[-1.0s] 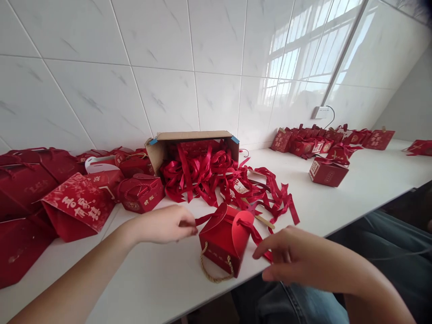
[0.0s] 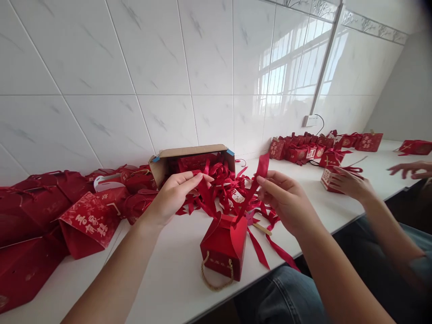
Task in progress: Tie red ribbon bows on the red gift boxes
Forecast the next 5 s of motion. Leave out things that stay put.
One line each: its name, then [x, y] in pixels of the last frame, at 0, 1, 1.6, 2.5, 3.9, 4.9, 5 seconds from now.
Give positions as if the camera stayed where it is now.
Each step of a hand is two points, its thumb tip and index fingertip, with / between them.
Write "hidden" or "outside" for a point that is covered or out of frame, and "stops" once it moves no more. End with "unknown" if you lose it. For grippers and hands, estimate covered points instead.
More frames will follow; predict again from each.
red satin ribbon: [250, 196] [241, 179] [240, 174] [221, 175] [231, 228] stops
left hand: [204, 173]/[212, 177] [204, 156]/[213, 160] [201, 155]/[213, 159] [226, 169]/[215, 193] [156, 235]/[153, 251] [231, 239]/[229, 225] [234, 242]/[230, 222]
right hand: [258, 180]/[257, 180] [247, 155]/[244, 157] [243, 144]/[241, 158] [224, 167]/[214, 172] [299, 226]/[297, 234] [232, 232]/[228, 218] [233, 234]/[230, 219]

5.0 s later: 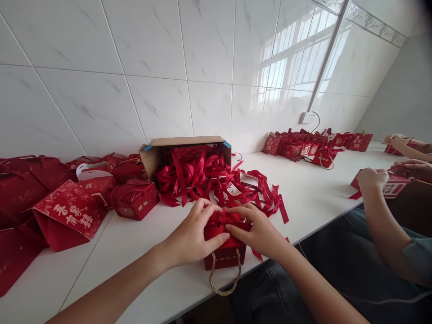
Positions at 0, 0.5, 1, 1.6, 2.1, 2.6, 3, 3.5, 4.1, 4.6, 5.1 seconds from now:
red satin ribbon: [223, 220] [221, 224] [221, 226] [221, 226] [223, 225] [225, 231] [229, 221] [225, 224] [220, 221] [221, 224] [219, 220]
left hand: [228, 236]/[225, 215] [215, 227]/[206, 220] [215, 232]/[193, 230] [216, 232]/[201, 235] [207, 215]/[195, 228] [203, 238]/[198, 255] [217, 231]/[230, 227] [220, 224]/[228, 227] [201, 212]/[206, 218] [193, 211]/[202, 216] [206, 216]/[205, 200]
right hand: [227, 228]/[225, 213] [235, 224]/[249, 234] [241, 221]/[257, 230] [250, 226]/[267, 243] [255, 222]/[260, 227] [244, 215]/[247, 227] [221, 229]/[226, 236] [229, 232]/[232, 234] [242, 227]/[249, 230] [246, 237]/[252, 239] [228, 265]/[234, 209]

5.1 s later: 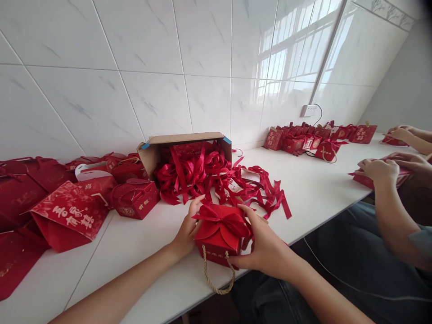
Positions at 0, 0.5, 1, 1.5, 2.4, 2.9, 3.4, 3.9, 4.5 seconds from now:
red gift box with gold rope handle: [221, 235] [302, 176] [309, 162] stops
red satin ribbon: [219, 217] [305, 164] [311, 153] stops
red gift box with red cord handle: [135, 199] [135, 199] [132, 196] [147, 204] [243, 220] [243, 219] [252, 219] [238, 229] [234, 231]
red satin ribbon: hidden hidden [282, 197] [290, 191] [276, 205] [271, 211] [273, 209] [270, 215] [256, 217]
left hand: [207, 213]/[205, 197] [215, 223]/[217, 203] [167, 185]/[159, 174] [160, 195]/[148, 189] [219, 233]/[228, 218] [213, 219]/[221, 216] [230, 244]/[237, 238] [223, 205]/[225, 212] [229, 221]/[238, 213]
right hand: [230, 261]/[235, 205] [284, 195]/[316, 184] [284, 206]/[279, 201] [300, 204]/[293, 194] [274, 206]/[274, 226] [271, 210]/[274, 233] [276, 209]/[273, 232] [271, 213]/[272, 238] [252, 217]/[266, 233]

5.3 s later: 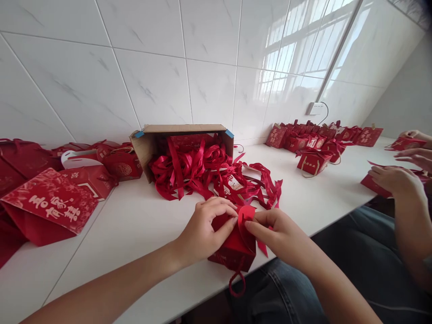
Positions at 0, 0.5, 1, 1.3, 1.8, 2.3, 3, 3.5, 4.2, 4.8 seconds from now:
red satin ribbon: [246, 219] [233, 204] [292, 204] [227, 204] [221, 208] [221, 209] [218, 203] [215, 211] [249, 223] [247, 225]
left hand: [236, 218]/[241, 221] [222, 202]/[226, 205] [220, 213]/[219, 208] [212, 202]/[217, 194] [217, 206]/[225, 196] [216, 206]/[225, 197] [216, 201]/[215, 207] [201, 192]/[203, 193] [219, 208]/[205, 216] [211, 213]/[203, 219]
right hand: [244, 223]/[265, 239] [238, 198]/[236, 209] [326, 159]/[301, 183] [230, 206]/[230, 216] [226, 205]/[225, 215] [227, 207]/[226, 217] [222, 202]/[218, 209] [257, 222]/[258, 213] [263, 231]/[266, 230] [267, 245]/[270, 248]

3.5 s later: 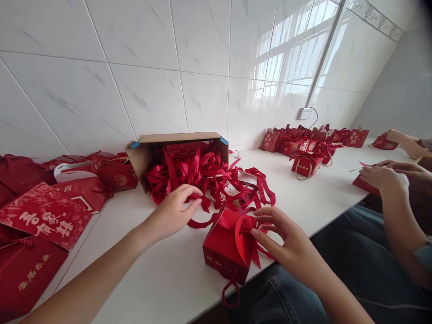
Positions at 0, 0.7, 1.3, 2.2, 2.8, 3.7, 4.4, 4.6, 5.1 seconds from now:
red gift box with red cord handle: [229, 246] [229, 244] [229, 244] [228, 244] [232, 241] [224, 248] [222, 251] [222, 247] [227, 248]
red satin ribbon: [213, 219] [246, 229] [245, 231] [249, 223] [257, 182] [238, 165] [228, 158] [242, 176] [242, 163]
left hand: [198, 201]/[200, 201] [216, 215]/[203, 224] [208, 221]/[201, 228] [197, 218]/[207, 198] [207, 151]/[208, 159] [198, 134]/[210, 139] [234, 162]/[228, 177] [231, 161]/[215, 177] [230, 172]/[234, 182]
right hand: [254, 228]/[254, 219] [260, 236]/[263, 235] [265, 250]/[268, 253] [259, 231]/[252, 237] [260, 151]/[259, 166] [241, 130]/[238, 156] [234, 156]/[226, 167] [244, 169]/[228, 176] [264, 160]/[250, 147]

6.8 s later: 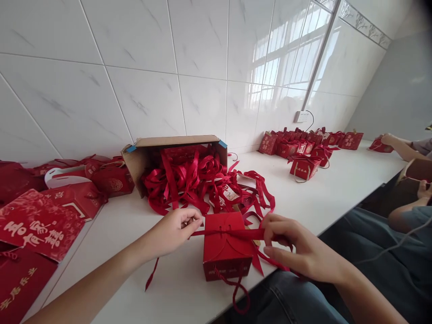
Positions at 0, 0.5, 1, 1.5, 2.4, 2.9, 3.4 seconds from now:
red gift box with red cord handle: [227, 247] [224, 272] [222, 260] [224, 270] [220, 258] stops
red satin ribbon: [228, 232] [226, 238] [221, 235] [228, 247] [219, 240] [216, 239] [218, 237]
left hand: [205, 219]/[200, 231] [211, 230]/[220, 238] [215, 245]/[225, 249] [209, 252]/[227, 254] [199, 230]/[198, 240] [202, 230]/[192, 237] [200, 229]/[197, 229]
right hand: [262, 249]/[271, 255] [262, 222]/[257, 233] [217, 242]/[223, 253] [233, 260]/[239, 257] [244, 241]/[251, 247] [249, 249]/[250, 254] [252, 248]/[256, 254]

